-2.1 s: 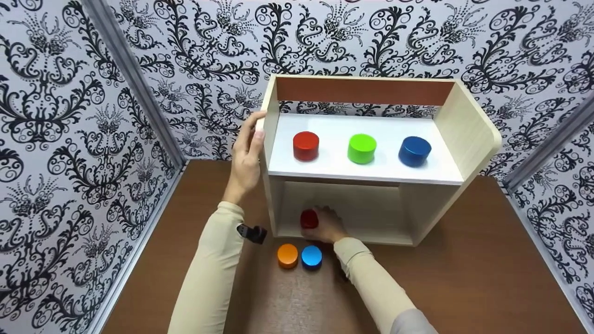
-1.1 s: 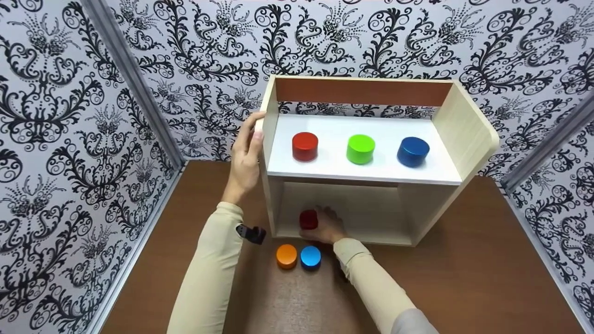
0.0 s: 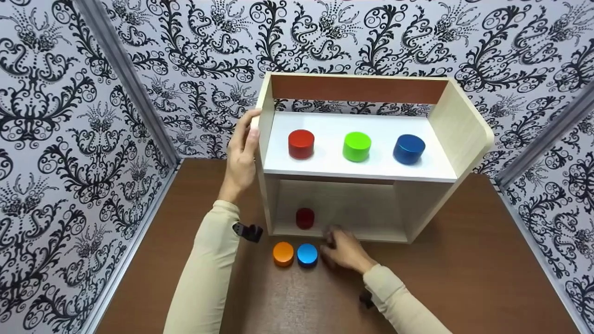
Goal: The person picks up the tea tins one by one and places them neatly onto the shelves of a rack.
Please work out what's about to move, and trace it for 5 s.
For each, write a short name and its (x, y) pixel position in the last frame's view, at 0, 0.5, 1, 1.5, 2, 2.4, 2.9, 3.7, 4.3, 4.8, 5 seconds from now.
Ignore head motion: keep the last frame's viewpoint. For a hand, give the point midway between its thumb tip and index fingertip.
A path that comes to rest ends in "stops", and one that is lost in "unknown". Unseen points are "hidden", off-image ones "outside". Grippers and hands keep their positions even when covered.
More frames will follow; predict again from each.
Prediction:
small blue tea tin: (307, 254) (307, 254) (307, 254) (307, 255) (311, 254) (326, 240) (343, 222) stops
right hand: (325, 243) (316, 263) (307, 260) (304, 258) (307, 258) (323, 243) (341, 227) stops

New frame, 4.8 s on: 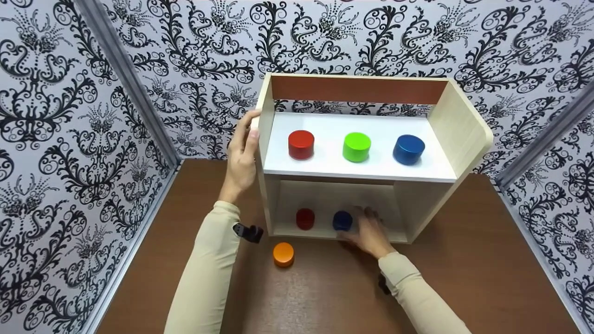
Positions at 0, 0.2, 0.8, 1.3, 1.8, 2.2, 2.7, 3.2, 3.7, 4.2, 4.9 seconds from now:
orange tea tin: (283, 254) (283, 254) (283, 254) (283, 254) (283, 254) (283, 254) (283, 254) (284, 253) (296, 256) (309, 258) (353, 245)
right hand: (344, 223) (345, 225) (323, 247) (304, 261) (296, 260) (290, 257) (283, 256) (282, 257) unknown

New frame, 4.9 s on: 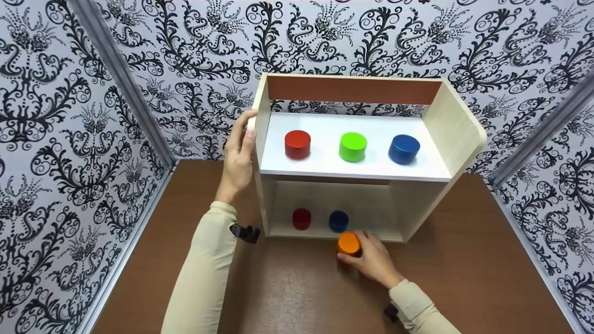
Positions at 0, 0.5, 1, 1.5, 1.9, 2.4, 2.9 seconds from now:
orange tea tin: (349, 244) (371, 225) (372, 221) stops
right hand: (345, 248) (370, 229) (373, 224) (374, 225) (374, 224) (375, 226) (375, 238)

